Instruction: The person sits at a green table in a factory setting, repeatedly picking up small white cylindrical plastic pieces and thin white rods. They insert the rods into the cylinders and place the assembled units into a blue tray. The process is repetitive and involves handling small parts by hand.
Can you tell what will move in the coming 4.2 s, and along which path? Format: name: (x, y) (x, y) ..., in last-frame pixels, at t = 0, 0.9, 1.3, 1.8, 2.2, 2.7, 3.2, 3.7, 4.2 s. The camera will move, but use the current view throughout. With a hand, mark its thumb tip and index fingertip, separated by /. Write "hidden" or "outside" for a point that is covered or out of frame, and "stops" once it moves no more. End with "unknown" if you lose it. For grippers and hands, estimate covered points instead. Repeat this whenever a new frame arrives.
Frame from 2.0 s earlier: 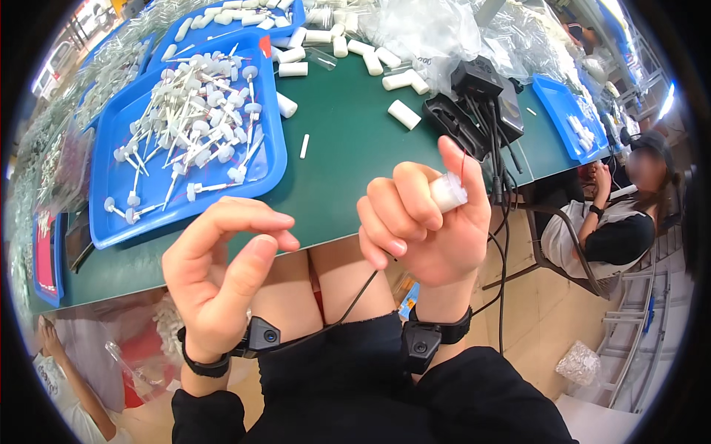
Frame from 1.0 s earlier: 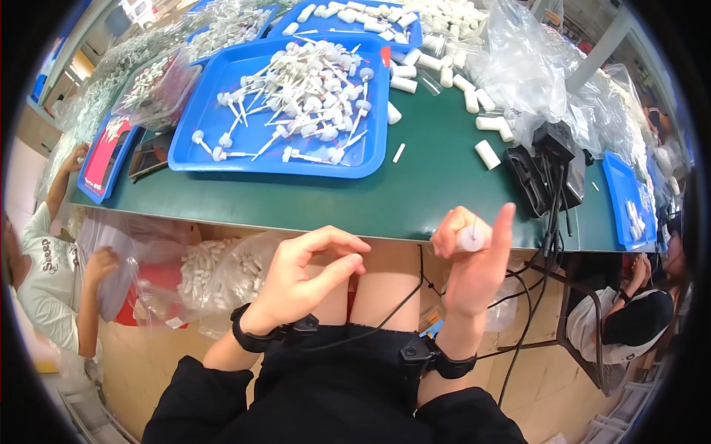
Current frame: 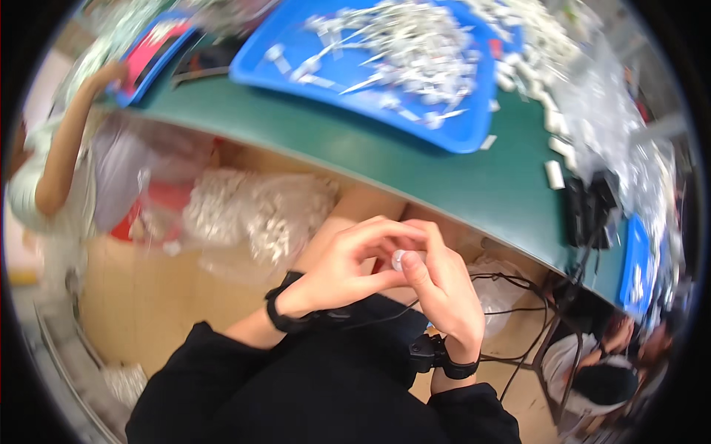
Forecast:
thin white rod with grey cap: (467, 94) (467, 94) (456, 92) (502, 50) (483, 67) (497, 59) (494, 51) (492, 51) (475, 48)
white cylinder: hidden hidden hidden hidden (545, 75) (541, 75) (523, 70) (518, 72) (526, 76)
left hand: (413, 274)/(423, 236) (282, 230)/(270, 218) (338, 243)/(370, 219) (494, 33)/(491, 32) (491, 43)/(494, 45) (491, 56)/(494, 42) (486, 47)/(484, 34) (482, 50)/(483, 33) (468, 42)/(470, 27)
right hand: (401, 252)/(409, 230) (512, 195)/(505, 187) (467, 87)/(474, 86) (516, 54)/(517, 54) (542, 73)/(550, 68) (545, 83)/(547, 77) (534, 76)/(525, 61) (526, 77)/(518, 73) (529, 73)/(519, 66)

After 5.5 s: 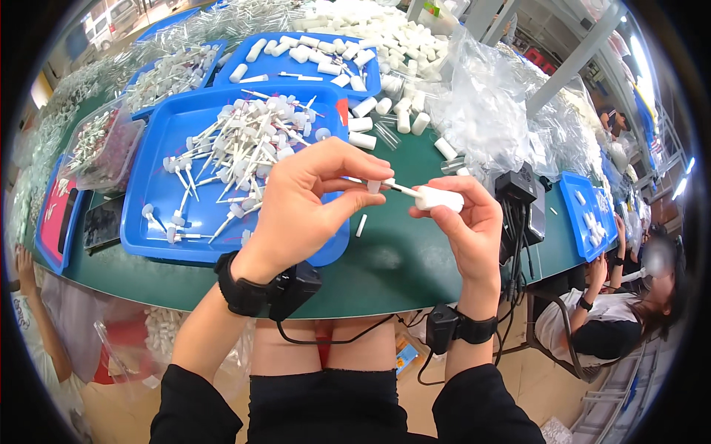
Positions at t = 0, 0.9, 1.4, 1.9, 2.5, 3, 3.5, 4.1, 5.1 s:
thin white rod with grey cap: (389, 186) (399, 243) (348, 261) (311, 233) (354, 282) (378, 311) (358, 324) (363, 333) (369, 339)
white cylinder: (440, 200) (420, 263) (376, 266) (339, 234) (377, 283) (398, 311) (383, 334) (382, 340) (388, 344)
clear plastic tube: (387, 134) (387, 134) (387, 134) (388, 128) (408, 288) (436, 320) (405, 341) (383, 340) (383, 342)
left hand: (368, 197)/(381, 173) (388, 264)/(397, 230) (359, 279)/(355, 249) (322, 247)/(315, 214) (369, 288)/(372, 272) (391, 318)/(391, 306) (369, 332)/(376, 322) (354, 336)/(357, 322) (363, 347)/(362, 329)
right hand: (432, 211)/(432, 184) (401, 274)/(409, 241) (365, 280)/(372, 251) (392, 142)/(407, 138) (413, 306)/(415, 277) (426, 331)/(432, 306) (398, 348)/(403, 326) (385, 351)/(388, 328) (391, 354)/(395, 332)

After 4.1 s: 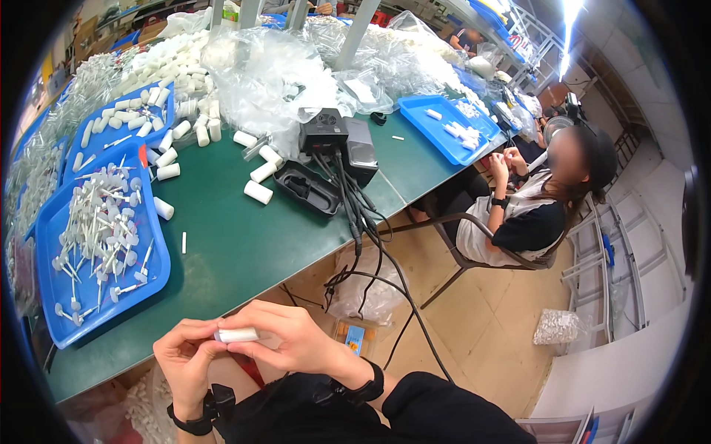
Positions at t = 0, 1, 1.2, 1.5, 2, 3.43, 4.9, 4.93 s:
thin white rod with grey cap: (218, 335) (222, 338) (220, 341) (226, 347) (221, 340) hidden hidden hidden
white cylinder: (239, 335) (243, 337) (237, 341) (245, 345) (236, 341) hidden (278, 278) (281, 277)
clear plastic tube: (249, 335) (248, 336) (242, 341) (249, 345) (240, 340) hidden (274, 282) (277, 281)
left hand: (221, 342)/(212, 328) (229, 348)/(214, 331) (227, 350)/(214, 336) (227, 349)/(221, 341) (227, 349)/(213, 332) (177, 360)/(168, 326) (198, 360)/(190, 338) (197, 361)/(190, 339)
right hand: (239, 344)/(228, 321) (248, 344)/(234, 322) (245, 346)/(233, 324) (251, 347)/(237, 333) (250, 344)/(233, 333) (226, 316)/(240, 345) (265, 299)/(274, 301) (268, 295)/(279, 300)

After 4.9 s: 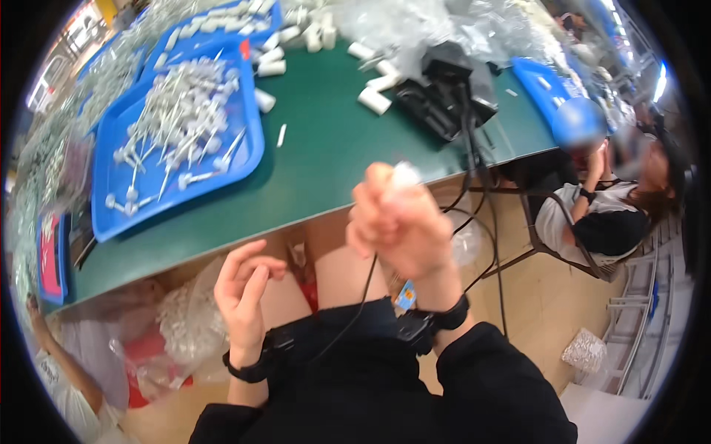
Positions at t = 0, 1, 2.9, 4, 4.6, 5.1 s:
white cylinder: (402, 180) (410, 190) (284, 292) (328, 324) (304, 301) hidden
clear plastic tube: (402, 180) (410, 190) (284, 292) (328, 324) (303, 302) hidden
right hand: (384, 196)/(389, 207) (415, 148)/(409, 211) (302, 229)/(251, 289) (329, 329)/(287, 331) (318, 258)/(281, 307) (289, 295)/(282, 290)

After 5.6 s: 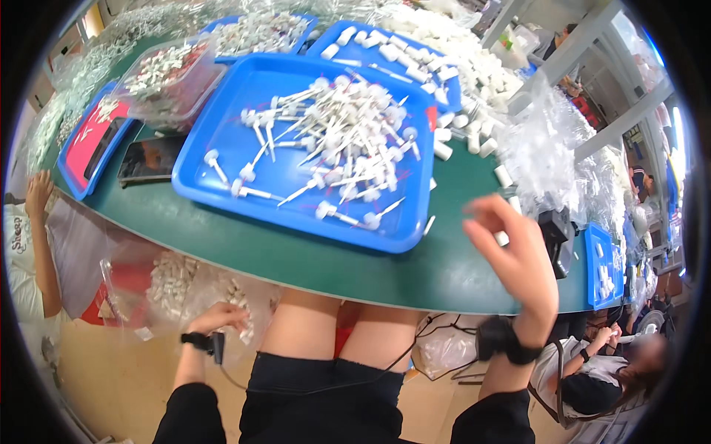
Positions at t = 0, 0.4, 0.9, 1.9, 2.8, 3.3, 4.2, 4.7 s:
thin white rod with grey cap: hidden hidden hidden (420, 141) (405, 156) (403, 157) (396, 154) (383, 135)
white cylinder: (442, 150) (440, 147) (455, 132) (450, 165) (441, 169) (429, 164) (415, 163) (408, 139)
clear plastic tube: hidden hidden hidden hidden hidden hidden (508, 159) (452, 140)
left hand: (245, 314)/(248, 319) (276, 411)/(286, 368) (401, 129)/(410, 123) (398, 150)/(411, 129) (383, 166)/(404, 141) (389, 170)/(408, 136) (399, 170)/(405, 145) (395, 142)/(398, 128)
right hand: (469, 230)/(476, 212) (440, 153)/(451, 148) (455, 140)/(463, 142) (452, 168)/(441, 154) (437, 178)/(435, 167) (426, 177)/(428, 158) (508, 159)/(510, 150) (462, 155)/(462, 137)

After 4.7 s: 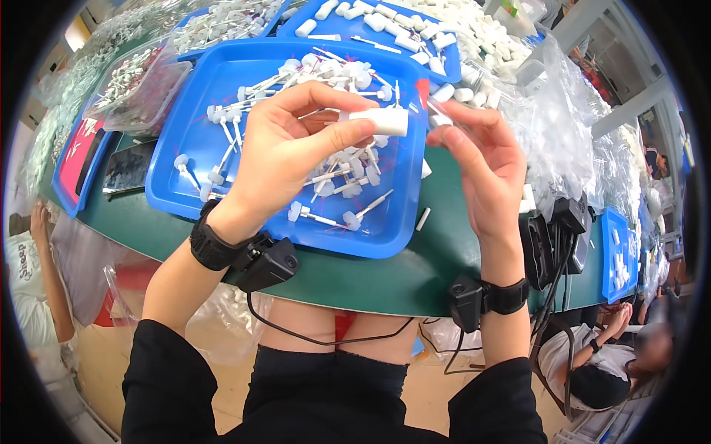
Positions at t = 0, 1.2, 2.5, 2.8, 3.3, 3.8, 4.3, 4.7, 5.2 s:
thin white rod with grey cap: (349, 120) (357, 127) (389, 160) (388, 151) (386, 159) (387, 162) (389, 148) (383, 157) (387, 149)
white cylinder: (381, 121) (388, 134) (421, 162) (419, 154) (414, 167) (416, 166) (414, 154) (418, 167) (414, 161)
clear plastic tube: (440, 118) (409, 138) (424, 163) (422, 155) (417, 168) (419, 167) (417, 156) (421, 168) (416, 162)
left hand: (363, 128)/(367, 108) (362, 140)/(370, 121) (371, 174)/(384, 148) (375, 166)/(386, 129) (366, 168)/(378, 141) (367, 177)/(380, 148) (379, 169)/(388, 124) (369, 175)/(379, 140) (375, 174)/(385, 121)
right hand: (453, 136)/(452, 113) (418, 163)/(424, 142) (408, 177)/(412, 135) (411, 171)/(412, 133) (401, 186)/(412, 153) (403, 180)/(417, 149) (405, 179)/(413, 149) (407, 181)/(423, 142) (402, 170)/(410, 136)

